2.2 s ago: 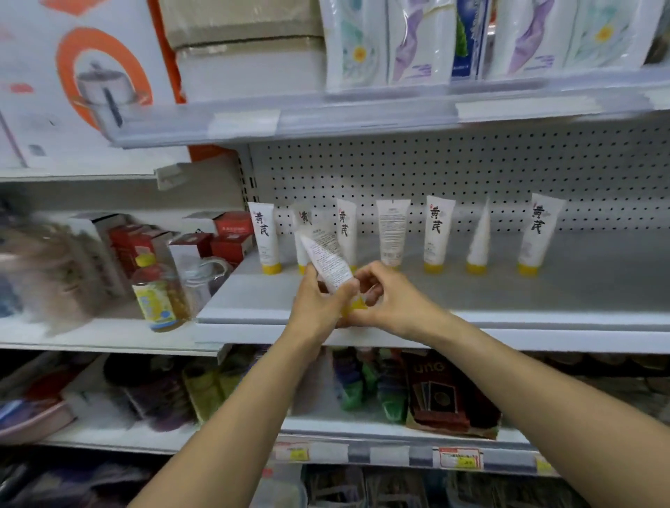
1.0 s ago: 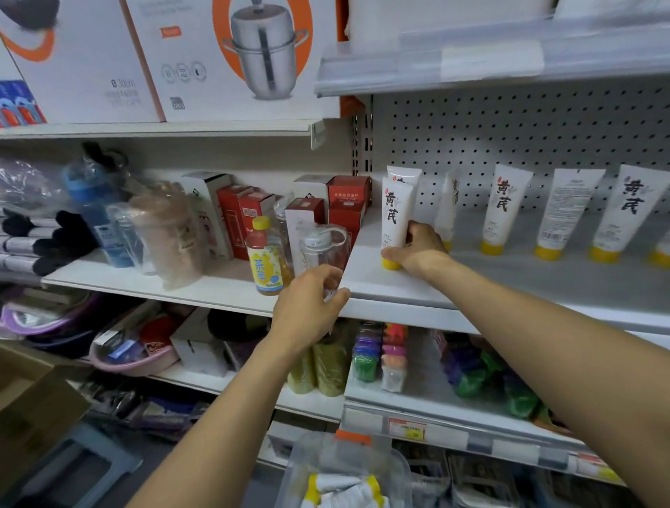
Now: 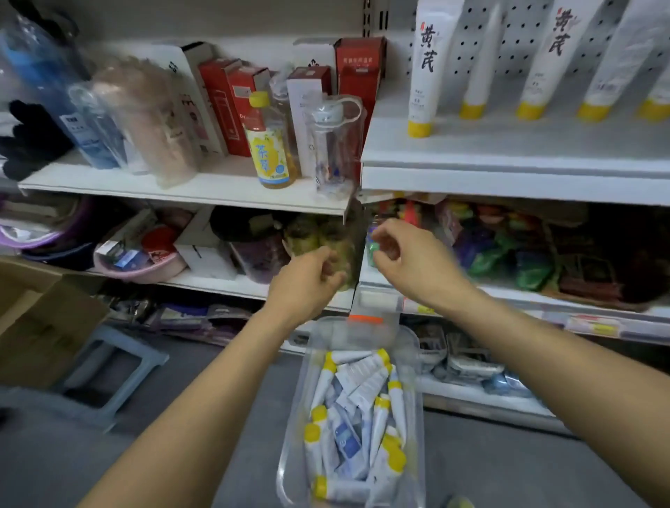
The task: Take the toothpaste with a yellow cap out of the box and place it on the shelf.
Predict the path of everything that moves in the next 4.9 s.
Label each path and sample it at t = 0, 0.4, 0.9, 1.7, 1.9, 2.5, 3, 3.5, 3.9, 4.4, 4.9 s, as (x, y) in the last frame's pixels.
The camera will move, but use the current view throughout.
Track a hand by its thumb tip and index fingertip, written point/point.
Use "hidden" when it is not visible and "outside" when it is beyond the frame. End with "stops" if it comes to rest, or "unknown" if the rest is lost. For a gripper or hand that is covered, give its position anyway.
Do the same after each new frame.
white tube with yellow cap: (359, 371) (359, 371) (353, 375) (374, 377) (372, 347) (374, 238) (497, 62) (490, 79) stops
white tube with yellow cap: (327, 440) (327, 440) (330, 454) (340, 408) (338, 400) (343, 273) (405, 128) (427, 102) (440, 96) (526, 82) (577, 69)
left hand: (345, 273)/(341, 259) (335, 385)/(330, 375) (332, 422)/(335, 418) (348, 402)/(335, 418) (344, 401)/(347, 402) (344, 283)/(361, 261) (402, 147)/(413, 127) (423, 118)/(433, 99) (435, 119)/(453, 87) (521, 108)/(538, 82) (497, 128)/(483, 108)
right hand: (374, 252)/(372, 241) (373, 375)/(372, 365) (378, 375)/(366, 353) (369, 387)/(380, 387) (372, 349)/(370, 359) (369, 257)/(362, 255) (485, 100)/(486, 76) (481, 105)/(483, 87) (511, 95)/(521, 77) (501, 143)/(507, 122) (543, 116)/(563, 90)

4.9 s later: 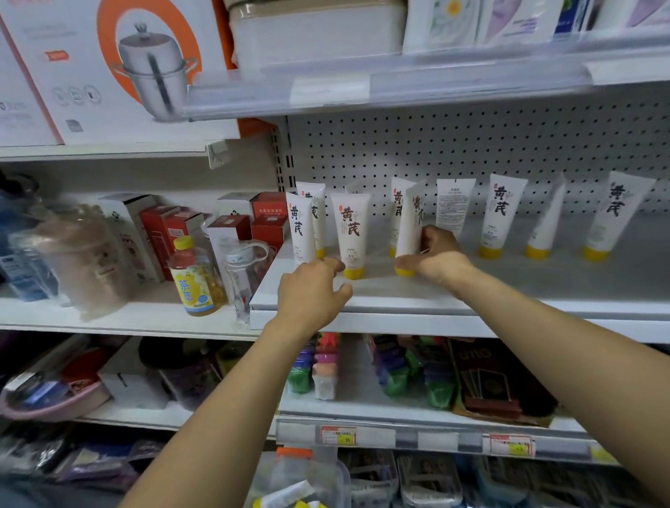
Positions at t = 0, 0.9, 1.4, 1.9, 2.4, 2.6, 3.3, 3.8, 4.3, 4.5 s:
white tube with yellow cap: outside outside outside outside outside outside (312, 477) (355, 430) (485, 265) (485, 243)
white tube with yellow cap: outside outside outside outside outside outside outside outside (414, 313) (425, 287)
left hand: (349, 279)/(342, 260) (327, 311)/(323, 284) (256, 482)/(255, 461) outside outside outside outside (327, 472)/(328, 443) (424, 323)/(409, 307) (429, 300)/(411, 290)
right hand: (392, 264)/(408, 242) (392, 278)/(404, 262) (295, 485)/(296, 468) outside outside outside (323, 462)/(313, 501) (380, 431)/(354, 457) (486, 275)/(475, 286) (477, 263)/(477, 261)

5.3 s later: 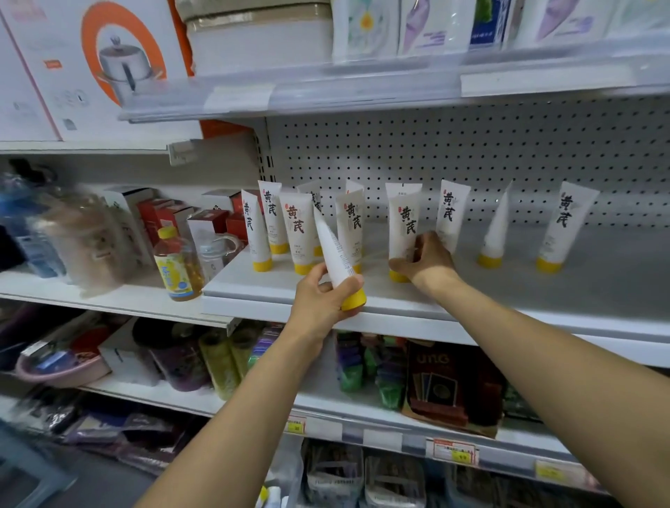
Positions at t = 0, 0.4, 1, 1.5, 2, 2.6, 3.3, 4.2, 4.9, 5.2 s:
white tube with yellow cap: (337, 260) (376, 249) (466, 231) (459, 239) (461, 232) stops
white tube with yellow cap: outside outside outside outside outside outside outside outside (180, 451) (203, 432)
white tube with yellow cap: outside outside outside outside outside outside outside outside (148, 465) (169, 425)
left hand: (362, 278)/(346, 265) (415, 287)/(375, 267) (410, 276)/(392, 259) (392, 281)/(377, 263) (382, 283)/(372, 269) (241, 398)/(240, 381) outside outside (177, 473)/(187, 461) (195, 439)/(205, 413)
right hand: (389, 262)/(414, 246) (383, 272)/(389, 273) (454, 256)/(461, 243) (447, 260)/(457, 248) (452, 265)/(476, 249) (296, 391)/(301, 368) outside outside (182, 478)/(188, 475) (190, 479)/(219, 449)

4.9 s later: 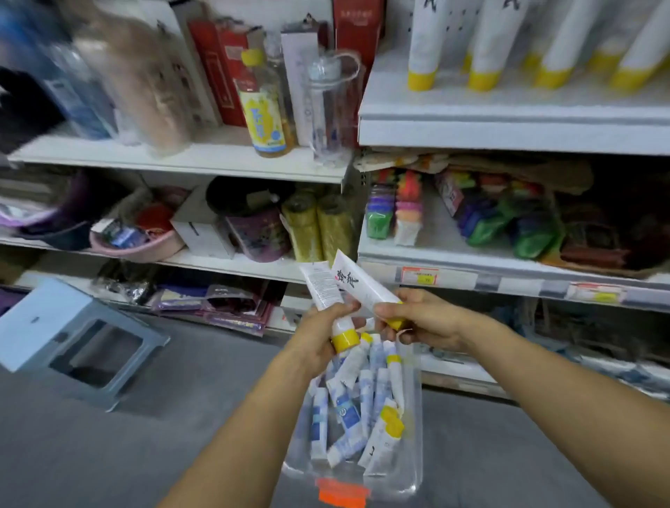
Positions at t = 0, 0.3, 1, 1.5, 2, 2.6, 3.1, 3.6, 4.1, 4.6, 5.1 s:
white tube with yellow cap: (366, 289) (413, 264) outside outside outside outside stops
white tube with yellow cap: (329, 304) (369, 261) outside outside outside outside outside outside outside outside hidden
left hand: (357, 310)/(357, 302) (394, 274)/(391, 252) outside outside outside outside outside outside outside (550, 262)/(529, 257) (356, 393)/(356, 390)
right hand: (373, 312)/(376, 310) (415, 307)/(416, 285) outside outside outside outside outside outside outside (593, 262)/(577, 243) (393, 392)/(385, 379)

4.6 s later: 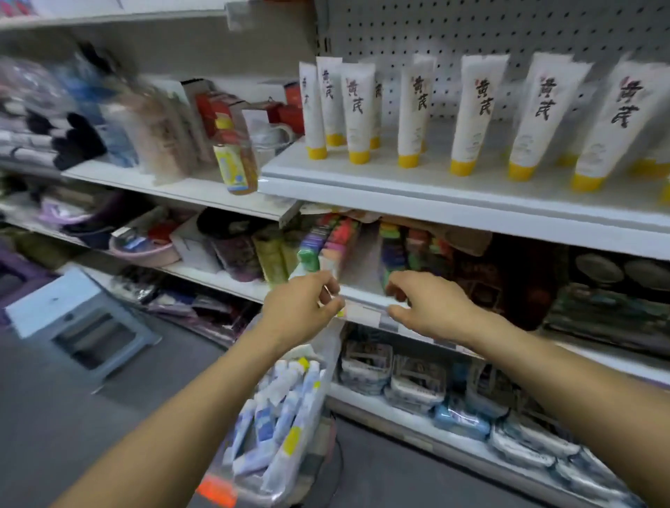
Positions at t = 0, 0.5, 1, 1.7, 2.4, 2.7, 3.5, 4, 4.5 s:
white tube with yellow cap: hidden (242, 420) (275, 436) (269, 432) (236, 285) (234, 196) (302, 128) stops
white tube with yellow cap: (283, 461) (283, 461) (284, 460) (267, 467) (225, 309) (219, 225) (210, 170) (219, 153) (321, 128)
left hand: (345, 297)/(337, 292) (233, 397)/(235, 394) (275, 448)/(264, 458) (268, 455)/(269, 455) (230, 325)/(234, 300) (226, 243)/(226, 213) (216, 187)/(216, 159) (241, 185)/(230, 152) (253, 162)/(249, 143)
right hand: (384, 303)/(386, 289) (269, 404)/(272, 394) (281, 426)/(283, 423) (256, 441)/(275, 437) (237, 322)/(244, 308) (239, 233)/(237, 212) (289, 162)/(306, 140) (221, 200)/(240, 176) (304, 159)/(323, 134)

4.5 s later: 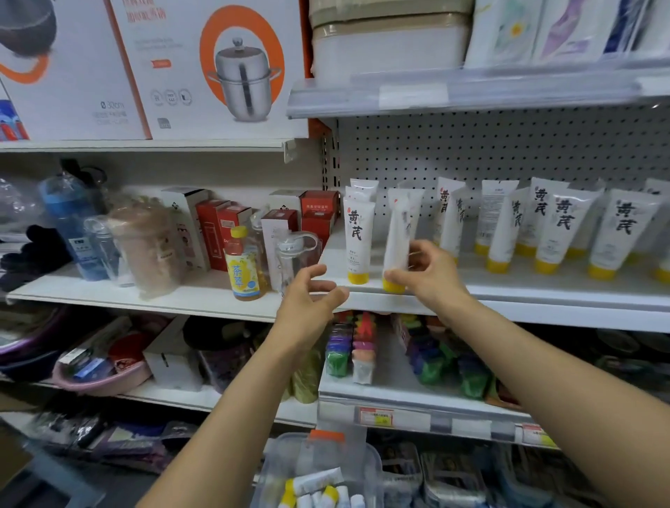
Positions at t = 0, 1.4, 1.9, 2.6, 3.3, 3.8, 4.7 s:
white tube with yellow cap: outside outside outside outside (333, 454) (393, 370) (463, 239)
white tube with yellow cap: outside outside outside outside (286, 439) (341, 381) (399, 337)
left hand: (346, 285)/(327, 263) (299, 450)/(297, 427) outside outside (295, 445)/(291, 451) (349, 359)/(345, 374) (408, 311)/(402, 315)
right hand: (385, 274)/(397, 250) (337, 454)/(337, 441) outside outside (342, 469)/(344, 481) (393, 416)/(386, 378) (436, 277)/(465, 251)

